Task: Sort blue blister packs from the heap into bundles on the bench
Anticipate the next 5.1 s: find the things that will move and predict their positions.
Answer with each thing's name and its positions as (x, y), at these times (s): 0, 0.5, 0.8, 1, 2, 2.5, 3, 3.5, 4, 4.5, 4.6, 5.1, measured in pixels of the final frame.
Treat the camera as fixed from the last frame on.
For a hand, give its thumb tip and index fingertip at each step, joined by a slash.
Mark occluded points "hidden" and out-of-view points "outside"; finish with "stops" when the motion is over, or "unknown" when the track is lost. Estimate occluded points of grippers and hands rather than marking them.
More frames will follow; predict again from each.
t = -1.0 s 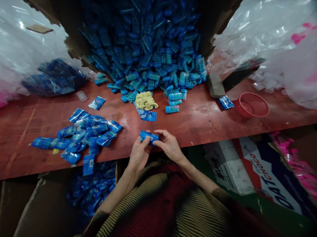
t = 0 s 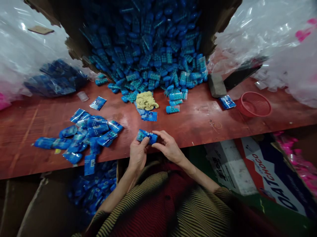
blue bottle in printed sleeve: (147, 137) (148, 137) (140, 137) (67, 131) stops
blue printed plastic sleeve: (150, 116) (150, 116) (150, 116) (150, 116) (149, 116) (149, 120) (149, 120) (150, 122) (152, 124) (150, 125) stops
blue bottle of tablets: (173, 109) (173, 109) (173, 109) (173, 109) (173, 109) (173, 109) (173, 109) (173, 109) (173, 109) (169, 110) (169, 110) (164, 118)
left hand: (151, 137)/(148, 135) (150, 138)/(150, 138) (139, 138)/(138, 138) (62, 143)/(73, 144) (146, 124)/(143, 124) (149, 120)/(149, 121) (149, 119)/(148, 123) (152, 120)/(150, 122) (150, 122)/(150, 126) (147, 123)/(148, 129) stops
right hand: (152, 145)/(151, 133) (153, 142)/(151, 136) (151, 142)/(149, 134) (157, 123)/(154, 119) (153, 118)/(153, 119) (151, 120)/(152, 123) (151, 119)/(152, 124) (151, 120)/(153, 126) (155, 119)/(157, 129) (167, 113)/(167, 109) (166, 113)/(167, 108) (169, 116)/(168, 111)

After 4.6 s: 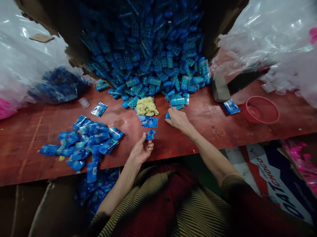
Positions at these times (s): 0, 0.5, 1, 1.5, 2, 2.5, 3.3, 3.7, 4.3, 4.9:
blue printed plastic sleeve: (150, 135) (151, 136) (150, 136) (149, 136) (147, 137) (150, 139) (151, 140) stops
blue bottle of tablets: (170, 116) (164, 129) (162, 131) (157, 138) (152, 140) (153, 142) stops
left hand: (146, 132)/(148, 138) (146, 132)/(149, 137) (145, 132)/(148, 137) (145, 133)/(146, 136) (149, 137)/(149, 132) (154, 140)/(157, 136) (157, 143)/(158, 138) (157, 143)/(158, 138) (155, 143)/(157, 138) (158, 142)/(158, 140)
right hand: (166, 119)/(168, 114) (169, 127)/(168, 120) (165, 133)/(168, 124) (158, 145)/(163, 134) (157, 146)/(159, 136) (158, 150)/(156, 127) (160, 151)/(154, 130) (159, 151)/(153, 131) stops

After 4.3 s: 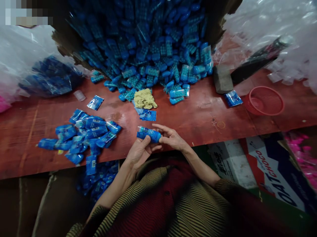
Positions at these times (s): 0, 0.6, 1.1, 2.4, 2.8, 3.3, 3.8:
left hand: (152, 135)/(155, 131) (155, 135)/(155, 133) (155, 134)/(158, 134) (153, 133)/(155, 134) (147, 131)/(147, 131) (149, 133)/(147, 134) (88, 132)/(70, 127)
right hand: (158, 142)/(152, 126) (156, 142)/(151, 127) (156, 144)/(151, 125) (154, 137)/(152, 131) (155, 137)/(153, 127) (147, 137)/(146, 132) (151, 110)/(153, 104)

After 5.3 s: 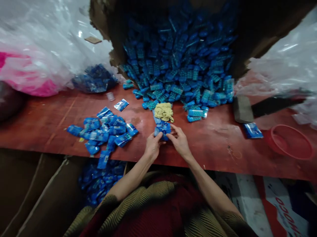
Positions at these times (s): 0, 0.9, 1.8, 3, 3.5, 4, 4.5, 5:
blue printed plastic sleeve: (162, 134) (164, 134) (167, 138) (166, 138) (165, 138) (165, 141) stops
blue bottle of tablets: hidden hidden hidden hidden (194, 127) (180, 142) (176, 145) (167, 149)
bunch of blue tablet bottles: hidden (199, 96) (202, 97) (205, 116) (198, 117) stops
left hand: (164, 132)/(163, 132) (167, 134)/(165, 134) (166, 138)/(162, 139) (163, 138)/(162, 141) (160, 136)/(161, 141) (161, 140)/(161, 144) (161, 141)/(160, 141) (165, 143)/(165, 142)
right hand: (167, 134)/(166, 128) (167, 133)/(167, 137) (197, 90)/(199, 86) (188, 129)/(186, 124) (197, 125)/(195, 120) (186, 141)/(186, 134) (179, 149)/(179, 139) (173, 153)/(171, 147)

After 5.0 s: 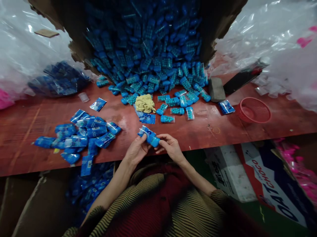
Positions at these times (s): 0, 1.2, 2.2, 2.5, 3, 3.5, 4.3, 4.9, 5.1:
blue printed plastic sleeve: (147, 134) (152, 138) (155, 138) (155, 137) (154, 135) (155, 136) (149, 135) stops
left hand: (149, 134)/(149, 133) (155, 141)/(157, 135) (158, 141)/(161, 136) (159, 137)/(160, 136) (159, 136)/(159, 132) (160, 137)/(161, 132) (155, 137)/(154, 134) (153, 137)/(153, 135) (153, 135)/(151, 135)
right hand: (158, 141)/(156, 137) (160, 146)/(156, 127) (163, 147)/(156, 129) (163, 144)/(156, 128) (164, 139)/(156, 127) (166, 138)/(157, 125) (154, 143)/(151, 129) (153, 141)/(151, 128) (152, 141)/(150, 130)

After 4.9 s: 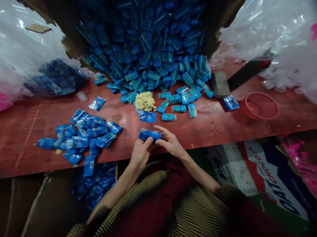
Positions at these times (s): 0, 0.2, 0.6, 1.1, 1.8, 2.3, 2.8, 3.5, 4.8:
left hand: (155, 137)/(155, 135) (154, 136)/(153, 135) (150, 133)/(151, 131) (150, 133)/(147, 129) (151, 135)/(151, 133) (148, 133)/(146, 135) unknown
right hand: (155, 141)/(152, 127) (154, 141)/(152, 129) (158, 140)/(153, 129) (156, 137)/(156, 125) (154, 137)/(155, 130) (150, 142)/(149, 134) (154, 135)/(150, 130) (150, 107)/(147, 105) (147, 118)/(149, 120)

